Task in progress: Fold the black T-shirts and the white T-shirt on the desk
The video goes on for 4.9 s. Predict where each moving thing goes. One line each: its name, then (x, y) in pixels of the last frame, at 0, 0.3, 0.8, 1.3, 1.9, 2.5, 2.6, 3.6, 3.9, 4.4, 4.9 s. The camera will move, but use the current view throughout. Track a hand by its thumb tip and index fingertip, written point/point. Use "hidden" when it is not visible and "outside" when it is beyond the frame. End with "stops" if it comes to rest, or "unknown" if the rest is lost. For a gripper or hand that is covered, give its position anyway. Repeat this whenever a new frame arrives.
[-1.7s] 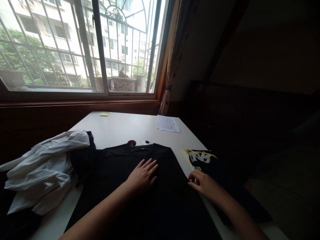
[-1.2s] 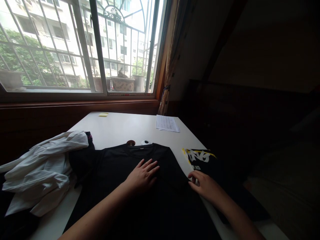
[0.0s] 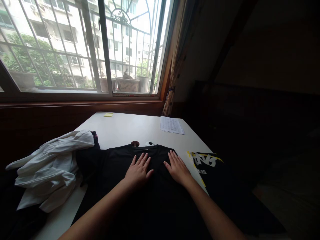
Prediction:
black Nike T-shirt: (147, 197) (147, 197) (147, 197) (147, 197) (147, 197) (144, 194) (144, 194) (145, 196) (145, 195) (143, 201) (142, 202)
left hand: (154, 172)/(152, 159) (153, 169)/(151, 157) (157, 170)/(153, 157) (132, 168)/(130, 156) (131, 168)/(130, 156) (93, 154)/(93, 145) (93, 155)/(91, 146) (116, 158)/(120, 147) (106, 182)/(106, 171) (103, 186)/(103, 184) (100, 188)/(104, 185)
right hand: (165, 162)/(169, 153) (166, 163)/(170, 154) (173, 163)/(177, 154) (173, 164)/(177, 154) (144, 170)/(145, 159) (146, 171)/(144, 161) (146, 171)/(144, 161) (147, 171)/(144, 162) (147, 171)/(145, 161) (122, 183)/(119, 170) (131, 177)/(127, 177)

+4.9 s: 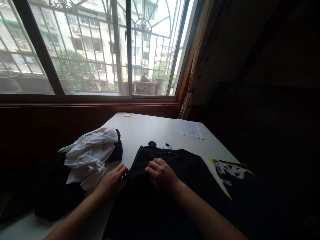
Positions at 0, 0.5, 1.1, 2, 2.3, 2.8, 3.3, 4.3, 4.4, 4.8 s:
black Nike T-shirt: (162, 199) (160, 199) (157, 196) stops
left hand: (123, 179)/(127, 177) (125, 184)/(131, 183) (128, 189)/(132, 189) (133, 189)/(140, 176) (133, 191)/(141, 180) (135, 204)/(148, 193) (132, 208)/(146, 198) (133, 185)/(139, 182) (133, 186)/(138, 187) (133, 191)/(138, 193)
right hand: (151, 174)/(147, 173) (147, 154)/(147, 151) (140, 148)/(140, 142) (135, 159)/(133, 158) (135, 164)/(133, 153) (136, 157)/(135, 148) (139, 150)/(138, 144) (146, 151)/(137, 150) stops

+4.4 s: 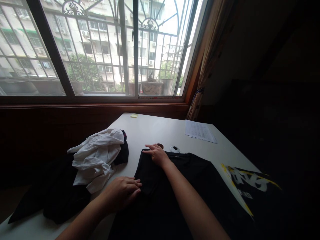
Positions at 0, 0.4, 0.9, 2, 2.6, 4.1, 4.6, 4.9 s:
black Nike T-shirt: (167, 203) (167, 204) (166, 205) (174, 211) (173, 206) (174, 203) stops
left hand: (139, 192)/(145, 193) (139, 199)/(145, 200) (141, 211)/(154, 206) (140, 186)/(145, 182) (139, 176)/(143, 171) (139, 179)/(148, 173) stops
right hand: (153, 154)/(143, 152) (153, 154)/(143, 151) (151, 154)/(143, 149) (218, 195)/(213, 186) (207, 178)/(203, 169) unknown

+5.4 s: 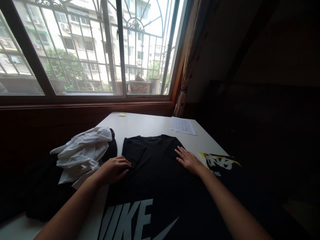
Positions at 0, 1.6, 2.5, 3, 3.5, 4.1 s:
black Nike T-shirt: (159, 187) (164, 192) (177, 194) (179, 197) (180, 195) (178, 194)
left hand: (128, 171)/(133, 169) (127, 170)/(132, 170) (130, 168)/(135, 166) (127, 174)/(117, 181) (128, 168)/(134, 165) (124, 172)/(133, 168)

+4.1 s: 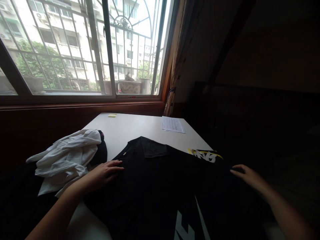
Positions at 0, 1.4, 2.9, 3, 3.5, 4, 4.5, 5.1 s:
black Nike T-shirt: (169, 190) (164, 187) (163, 187) (163, 187) (164, 186) (163, 183) stops
left hand: (115, 175)/(124, 170) (122, 178)/(126, 164) (115, 176)/(118, 163) (114, 175)/(118, 163) (116, 178)/(119, 165) (114, 183)/(118, 168) (128, 178)/(133, 163) (130, 185)/(135, 168)
right hand: (231, 170)/(232, 169) (158, 161)/(160, 152) (210, 156)/(213, 157) (208, 157)/(211, 160) (208, 156)/(210, 158) (204, 149)/(206, 151) (173, 151)/(174, 145) (156, 156)/(158, 148)

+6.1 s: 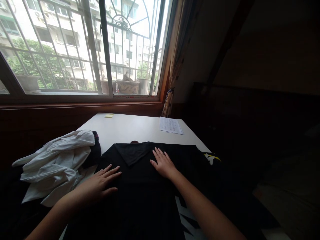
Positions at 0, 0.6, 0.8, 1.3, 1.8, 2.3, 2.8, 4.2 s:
left hand: (116, 190)/(122, 173) (116, 192)/(123, 173) (115, 192)/(122, 174) (132, 160)/(130, 151) (129, 154)/(127, 146) unknown

